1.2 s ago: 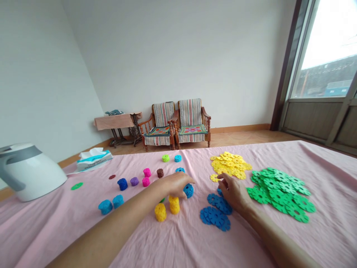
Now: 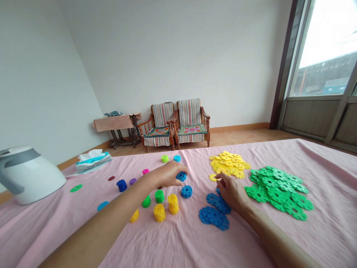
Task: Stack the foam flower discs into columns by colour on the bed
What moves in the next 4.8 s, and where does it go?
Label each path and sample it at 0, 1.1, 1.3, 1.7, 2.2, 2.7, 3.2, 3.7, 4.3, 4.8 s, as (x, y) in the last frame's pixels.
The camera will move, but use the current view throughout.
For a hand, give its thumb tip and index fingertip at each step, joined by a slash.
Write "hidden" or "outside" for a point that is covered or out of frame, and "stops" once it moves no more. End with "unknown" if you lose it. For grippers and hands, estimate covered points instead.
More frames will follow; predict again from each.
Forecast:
short stack of blue flower discs: (181, 176) (194, 226) (193, 224) (189, 224) stops
blue flower disc: hidden hidden hidden hidden (195, 193) (182, 197) (180, 202) (183, 203) (203, 196) (202, 198)
left hand: (183, 186)/(188, 177) (200, 246)/(201, 219) (198, 243)/(192, 234) (198, 253)/(191, 240) (197, 248)/(190, 239) (181, 199)/(179, 198) (182, 201)/(182, 208) (183, 202)/(182, 210) (193, 228)/(191, 239) (191, 226)/(191, 237)
right hand: (219, 182)/(214, 180) (191, 196)/(182, 183) (191, 197)/(182, 182) (204, 188)/(199, 177) (187, 198)/(187, 192) (182, 208)/(181, 192) (180, 199)/(183, 205) (184, 196)/(184, 206) (203, 192)/(202, 196) (204, 193)/(200, 192)

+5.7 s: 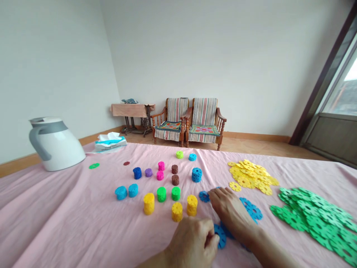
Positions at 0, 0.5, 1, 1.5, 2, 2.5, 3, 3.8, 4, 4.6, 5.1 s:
blue flower disc: (219, 194) (216, 187) (209, 200) (208, 201) (207, 200) (208, 202) (205, 201) (84, 161) (88, 157) stops
blue flower disc: hidden (224, 208) (224, 208) (224, 208) (224, 208) (224, 208) (224, 208) (224, 208) (224, 208) (223, 204) (206, 194)
left hand: (213, 237)/(212, 248) (214, 233)/(213, 244) (201, 204)/(205, 206) (204, 197)/(201, 208) (207, 199)/(199, 215) (205, 199)/(201, 216) (209, 203)/(202, 215) (126, 158)/(126, 159) (176, 186)/(177, 191) (208, 239)/(212, 245) (206, 240)/(211, 244)
right hand: (215, 199)/(211, 205) (218, 187)/(219, 194) (214, 195)/(208, 195) (211, 202)/(211, 210) (208, 208)/(209, 212) (214, 214)/(212, 214) (214, 208)/(209, 206) (226, 191)/(223, 191) (224, 205)/(220, 200) (223, 201)/(221, 200) (210, 188)/(209, 189)

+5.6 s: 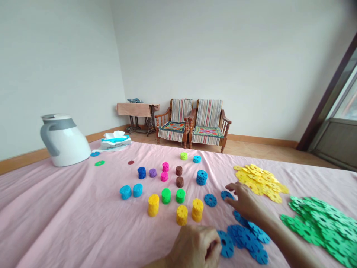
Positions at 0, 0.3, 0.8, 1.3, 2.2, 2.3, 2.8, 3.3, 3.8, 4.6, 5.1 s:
blue flower disc: (226, 196) (228, 197) (211, 196) (211, 198) (210, 200) (210, 200) (210, 200) (210, 200) (210, 200) (210, 200) hidden
blue flower disc: hidden hidden hidden hidden (227, 197) (228, 198) (228, 200) (224, 198) (205, 207) (205, 207) (210, 196)
left hand: (212, 247)/(217, 252) (212, 247)/(218, 253) (212, 247)/(218, 253) (212, 247)/(219, 254) (212, 247)/(218, 253) (213, 247)/(218, 253) (208, 234)/(213, 243) (208, 235)/(213, 243) (208, 236)/(213, 244) stops
right hand: (228, 197)/(226, 191) (227, 198)/(227, 196) (213, 198)/(210, 192) (214, 202)/(208, 196) (229, 201)/(227, 197) (230, 201)/(229, 198) (233, 206)/(229, 199) (227, 204)/(223, 199) (220, 197)/(214, 194) (212, 214)/(201, 202) (215, 191)/(216, 196)

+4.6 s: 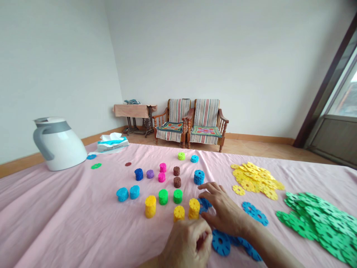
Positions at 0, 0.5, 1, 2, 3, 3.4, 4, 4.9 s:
short stack of blue flower discs: (221, 243) (221, 243) (221, 243) (221, 243) (228, 244) (228, 244) (227, 230) (214, 196)
blue flower disc: (202, 207) (207, 195) (208, 198) (208, 198) (208, 198) (208, 198) (208, 198) hidden
left hand: (205, 237)/(210, 246) (205, 238)/(211, 245) (204, 237)/(210, 246) (206, 240)/(211, 247) (224, 259)/(222, 244) outside/(224, 238) (227, 247)/(221, 227) (211, 203)/(208, 194)
right hand: (208, 214)/(198, 202) (211, 191)/(213, 196) (213, 198)/(206, 190) (214, 206)/(203, 187) (255, 196)/(249, 192) (254, 197)/(248, 193) (253, 197)/(247, 193) (253, 198)/(245, 195)

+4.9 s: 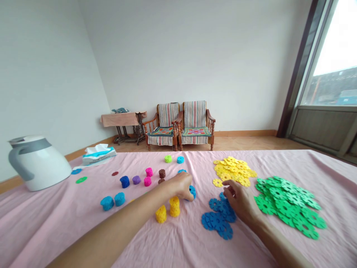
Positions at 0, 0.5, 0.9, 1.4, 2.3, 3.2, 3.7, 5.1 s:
short stack of blue flower discs: (192, 192) (190, 194) (191, 195) (191, 195) (187, 190) stops
left hand: (191, 199)/(189, 191) (184, 200)/(201, 196) (186, 200)/(197, 200) (188, 202)/(195, 199) (185, 196)/(192, 193) (167, 205)/(187, 204) (167, 207)/(183, 207) (185, 210)/(188, 200)

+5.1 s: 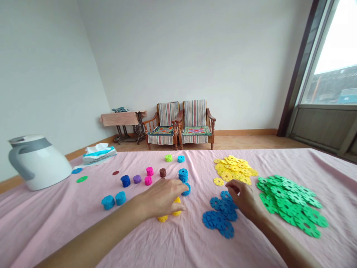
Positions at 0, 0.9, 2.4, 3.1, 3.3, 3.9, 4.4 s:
blue flower disc: (231, 203) (227, 196) (186, 188) hidden hidden hidden hidden
blue flower disc: hidden (215, 205) (214, 204) (184, 183) (184, 186) stops
left hand: (187, 209)/(189, 199) outside outside (209, 264)/outside (211, 260)/(191, 267) outside outside
right hand: (229, 188)/(226, 190) (224, 188)/(228, 192) (217, 206)/(216, 200) (188, 181)/(192, 186) (188, 184)/(190, 188) (197, 191)/(198, 193) (212, 227)/(206, 215)

